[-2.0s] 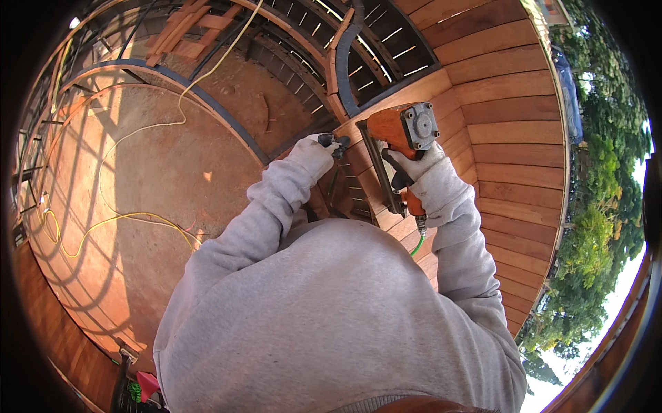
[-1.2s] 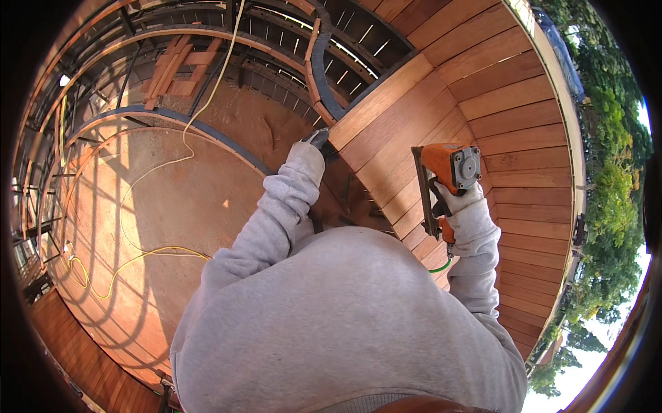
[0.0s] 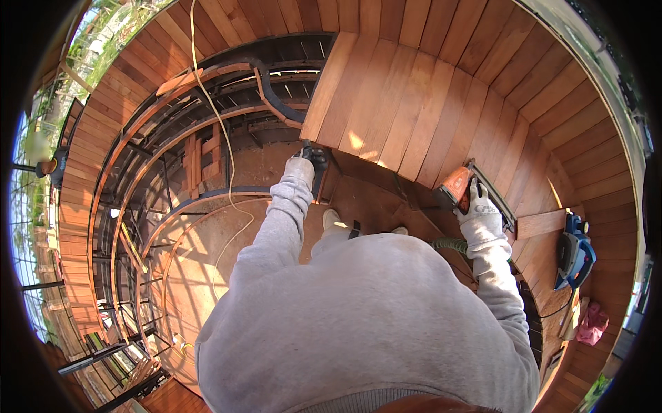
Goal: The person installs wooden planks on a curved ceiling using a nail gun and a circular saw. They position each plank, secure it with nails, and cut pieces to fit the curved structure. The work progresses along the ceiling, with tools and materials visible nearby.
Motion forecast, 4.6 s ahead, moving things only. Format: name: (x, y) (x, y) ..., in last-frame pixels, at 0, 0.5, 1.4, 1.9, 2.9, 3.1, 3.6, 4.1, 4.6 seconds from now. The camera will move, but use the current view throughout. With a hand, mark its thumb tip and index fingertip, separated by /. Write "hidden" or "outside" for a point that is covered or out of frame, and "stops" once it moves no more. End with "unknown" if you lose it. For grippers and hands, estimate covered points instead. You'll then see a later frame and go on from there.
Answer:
orange pneumatic nail gun: (472, 194) (490, 177) stops
left hand: (305, 143)/(315, 150) (269, 145)/(270, 141) (294, 76)/(294, 74) (292, 76)/(292, 75) (310, 88)/(311, 82) (315, 95)/(315, 93) (327, 86)/(327, 75) (369, 118)/(375, 90) unknown
right hand: (458, 211)/(475, 177) (477, 169)/(490, 157) (332, 82)/(329, 59) (350, 74)/(361, 65) (270, 322)/(267, 324) (254, 297)/(254, 300) (279, 289)/(279, 291) (302, 300)/(302, 301) (345, 303)/(344, 301)

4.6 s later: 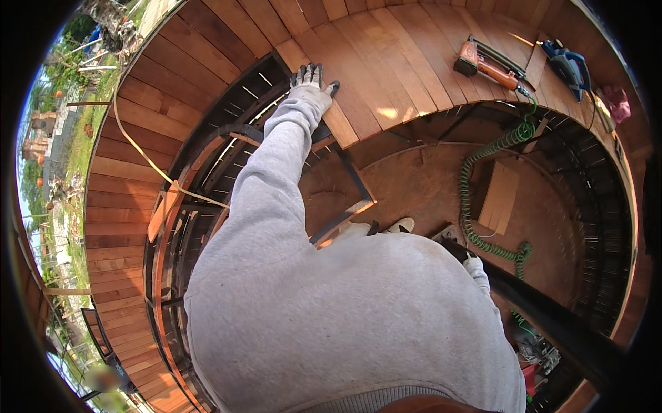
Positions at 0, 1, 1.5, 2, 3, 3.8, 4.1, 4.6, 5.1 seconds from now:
blue electric planer: (568, 67) (568, 67) (568, 67) (568, 67) (568, 67) (573, 88) (570, 105) (469, 175) (453, 240)
right hand: (459, 258)/(456, 258) (529, 144)/(529, 140) (514, 67)/(512, 55) (491, 88)/(494, 66) (530, 79)/(533, 66) (582, 86)/(583, 85) (590, 114)/(589, 101) (485, 184)/(483, 152) (465, 254)/(478, 226)

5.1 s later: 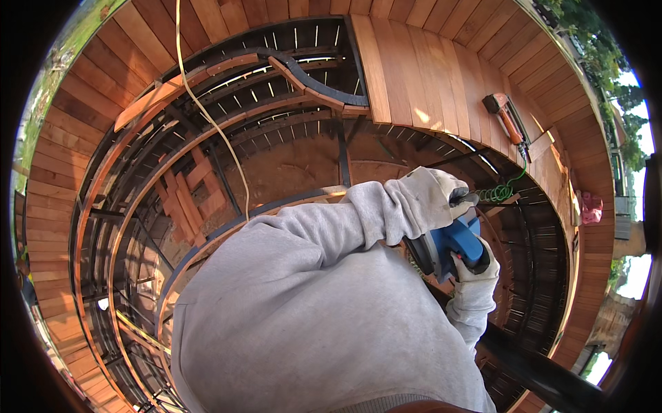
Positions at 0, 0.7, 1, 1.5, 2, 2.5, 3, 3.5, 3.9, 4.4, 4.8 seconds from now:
blue electric planer: (447, 240) (416, 263) (401, 229) (397, 174) (395, 150) (393, 125) (393, 97) (418, 197) (405, 225) (401, 216) (398, 194)
left hand: (464, 206)/(460, 199) (435, 236)/(436, 230) (443, 181)/(434, 170) (349, 52)/(344, 45) (315, 56)/(308, 52) (315, 57)/(308, 54) (313, 55)/(306, 50) (415, 153)/(420, 125) (399, 193)/(424, 174) (401, 180)/(411, 150) (390, 144)/(408, 111)
right hand: (452, 256)/(471, 236) (423, 273)/(445, 260) (405, 246)/(431, 227) (412, 171)/(435, 146) (407, 139)/(421, 120) (406, 109)/(417, 95) (399, 74)/(414, 67) (425, 196)/(443, 167) (412, 233)/(433, 203) (407, 222)/(427, 192) (411, 198)/(428, 170)

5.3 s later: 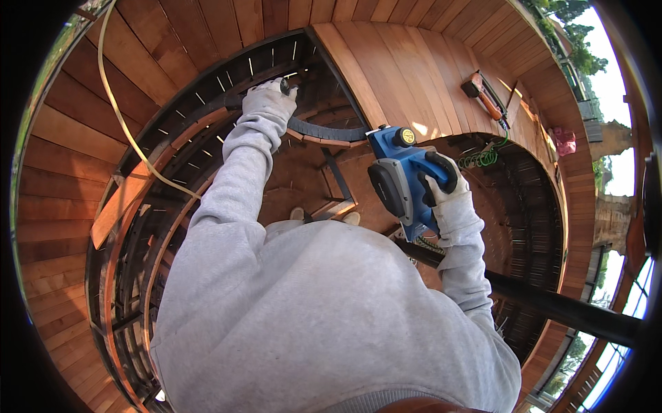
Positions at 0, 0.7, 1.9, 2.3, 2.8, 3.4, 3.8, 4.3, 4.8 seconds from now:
blue electric planer: (407, 181) (382, 124) (392, 138) (388, 94) (414, 184) (380, 120) (401, 113) (416, 181) (392, 134)
right hand: (427, 176)/(430, 154) (399, 104)/(404, 89) (413, 126)/(416, 108) (407, 74)/(411, 61) (436, 185)/(441, 165) (399, 104)/(402, 87) (416, 95)/(418, 80) (438, 185)/(441, 165) (412, 126)/(414, 108)

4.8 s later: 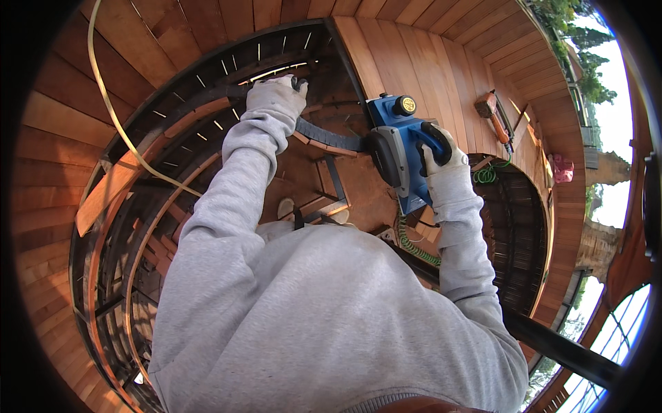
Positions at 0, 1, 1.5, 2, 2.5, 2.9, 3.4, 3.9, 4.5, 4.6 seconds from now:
blue electric planer: (401, 153) (426, 210) (408, 173) (389, 118) (421, 147) (418, 207) (399, 144) (374, 71) (423, 214) (422, 212)
right hand: (424, 148)/(429, 129) (449, 215)/(454, 195) (430, 178)/(435, 156) (407, 101)/(410, 83) (445, 137)/(448, 118) (440, 214)/(446, 194) (421, 140)/(427, 120) (393, 49)/(399, 39) (448, 218)/(452, 198) (444, 217)/(448, 198)

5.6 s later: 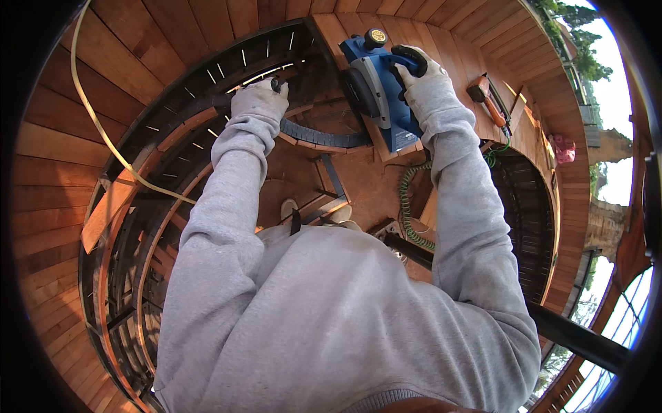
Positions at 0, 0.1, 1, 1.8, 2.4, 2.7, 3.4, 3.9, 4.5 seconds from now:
blue electric planer: (380, 91) (398, 114) (395, 142) (394, 109) (408, 183) (394, 148) (361, 64) (416, 190) (391, 139)
right hand: (401, 65)/(404, 51) (419, 96)/(421, 79) (416, 134)/(418, 113) (414, 88)/(414, 72) (431, 187)/(434, 166) (418, 142)/(420, 121) (375, 38)/(378, 25) (440, 193)/(442, 172) (414, 132)/(417, 112)

